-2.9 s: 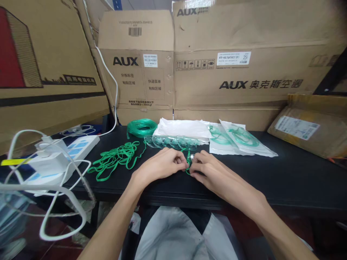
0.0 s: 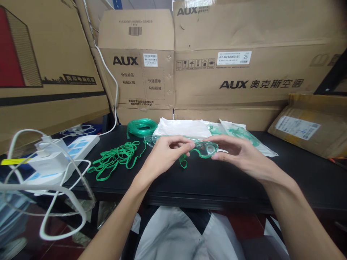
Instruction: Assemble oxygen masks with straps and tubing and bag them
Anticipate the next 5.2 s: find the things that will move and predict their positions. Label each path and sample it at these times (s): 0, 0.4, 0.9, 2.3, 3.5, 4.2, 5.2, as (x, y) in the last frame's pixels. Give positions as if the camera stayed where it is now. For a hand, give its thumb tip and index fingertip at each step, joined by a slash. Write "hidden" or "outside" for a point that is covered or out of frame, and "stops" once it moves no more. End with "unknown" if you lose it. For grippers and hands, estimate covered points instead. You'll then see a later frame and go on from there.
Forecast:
clear oxygen mask with green strap: (206, 149) (204, 151) (206, 159) (209, 163) (205, 147) (203, 152) (208, 147)
left hand: (196, 144)/(196, 148) (197, 145)/(195, 150) (199, 152)/(200, 155) (212, 157)/(210, 166) (195, 145)/(205, 147) (196, 145)/(199, 151) (202, 143)/(205, 150)
right hand: (211, 156)/(204, 143) (210, 156)/(200, 143) (204, 148)/(201, 151) (219, 139)/(217, 142) (212, 136)/(213, 139) (212, 141)/(212, 142) (201, 146)/(203, 138)

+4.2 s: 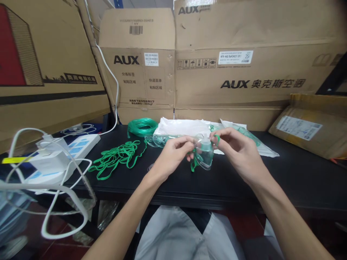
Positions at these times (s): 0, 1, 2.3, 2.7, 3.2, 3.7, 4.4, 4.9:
clear oxygen mask with green strap: (204, 152) (210, 146) (220, 148) (221, 137) (212, 159) (209, 160) stops
coil of green tubing: (143, 124) (143, 124) (143, 124) (143, 124) (143, 124) (145, 123) (144, 119) (141, 105)
left hand: (197, 145)/(200, 151) (204, 142)/(206, 150) (184, 159)/(191, 161) (199, 174)/(200, 171) (178, 164)/(176, 166) (148, 129)/(149, 126) (145, 119)/(144, 120) unknown
right hand: (214, 140)/(213, 141) (202, 146)/(204, 137) (219, 151)/(215, 141) (224, 141)/(223, 135) (212, 164)/(207, 155) (206, 166)/(201, 158) (207, 164)/(202, 156) (207, 165)/(202, 155)

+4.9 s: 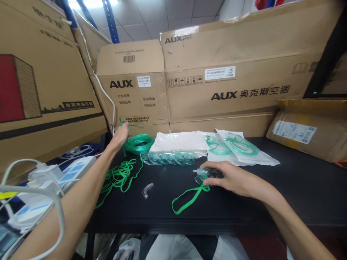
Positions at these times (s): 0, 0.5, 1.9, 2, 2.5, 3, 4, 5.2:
clear oxygen mask with green strap: (205, 176) (216, 178) (222, 172) (217, 172) (210, 173) (206, 174) (203, 168) (208, 180)
coil of green tubing: (135, 125) (126, 106) (184, 195) (183, 194) (184, 188) (182, 188) (183, 190) (187, 196)
right hand: (204, 182)/(199, 171) (217, 185)/(211, 171) (218, 176)/(213, 160) (215, 176)/(210, 161) (205, 179)/(200, 165) (202, 182)/(200, 166) (201, 176)/(196, 161) (205, 177)/(213, 185)

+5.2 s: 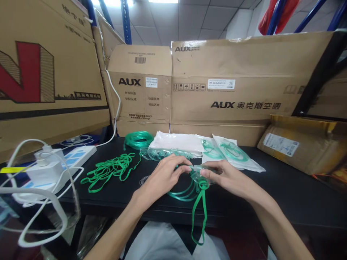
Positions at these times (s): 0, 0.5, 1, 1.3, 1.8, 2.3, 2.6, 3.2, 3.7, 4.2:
clear oxygen mask with green strap: (202, 176) (195, 173) (196, 173) (196, 171) (196, 166) (196, 167) (196, 169) (197, 174) (199, 173) (201, 173)
left hand: (188, 167)/(192, 169) (183, 166)/(186, 167) (181, 165)/(187, 169) (182, 166)/(185, 174) (185, 163)/(181, 177) (184, 164)/(187, 175) (182, 165)/(188, 173) (185, 166)/(189, 173) (187, 166)/(191, 166) (189, 165)/(191, 166)
right hand: (199, 172)/(205, 181) (190, 169)/(198, 179) (192, 170)/(200, 177) (192, 171)/(195, 173) (195, 168)/(192, 159) (198, 168)/(193, 170) (195, 170)/(193, 169) (194, 169)/(204, 179) (194, 170)/(203, 178) (199, 164)/(206, 180)

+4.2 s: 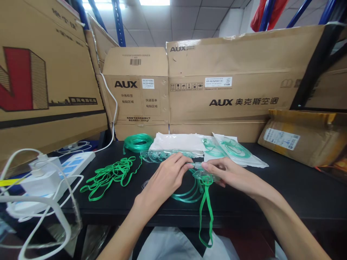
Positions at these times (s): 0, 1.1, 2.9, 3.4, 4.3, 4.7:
clear oxygen mask with green strap: (204, 173) (201, 175) (213, 186) (217, 189) (219, 165) (208, 144)
coil of green tubing: (187, 187) (185, 187) (192, 204) (190, 198) (207, 210) (211, 174)
left hand: (191, 166)/(193, 166) (187, 166)/(191, 172) (201, 203)/(208, 210) (180, 181)/(180, 173) (187, 186)/(188, 184) (194, 172)/(191, 163)
right hand: (202, 164)/(209, 180) (197, 169)/(207, 178) unknown

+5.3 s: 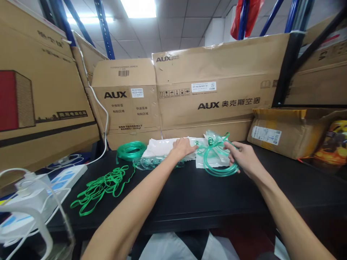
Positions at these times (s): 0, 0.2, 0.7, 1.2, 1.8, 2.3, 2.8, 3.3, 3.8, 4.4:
clear oxygen mask with green strap: (215, 141) (211, 140) (212, 141) (213, 140) (215, 138) (232, 132) (203, 163) (201, 179) (199, 176) (194, 180)
coil of green tubing: (221, 160) (217, 160) (218, 160) (218, 160) (219, 158) (227, 157) (210, 209) (208, 226) (212, 229) (212, 222)
white plastic packaging bag: (167, 148) (167, 148) (167, 148) (168, 148) (167, 142) (176, 167) (175, 171) (167, 166) (168, 159) (173, 178)
left hand: (196, 147)/(188, 144) (194, 147)/(189, 144) (193, 149)/(189, 146) (190, 148)/(186, 146) (182, 136)/(179, 133) (190, 179)/(191, 181) (188, 173)/(192, 184) (190, 171)/(196, 164) (205, 188)/(214, 178) (207, 185)/(217, 184)
right hand: (222, 143)/(222, 149) (221, 142)/(221, 149) (221, 142)/(221, 149) (221, 142)/(221, 149) (223, 141)/(222, 148) (242, 141)/(237, 147) (215, 181)/(217, 192) (207, 193)/(213, 201) (205, 190)/(211, 198) (214, 191)/(210, 195)

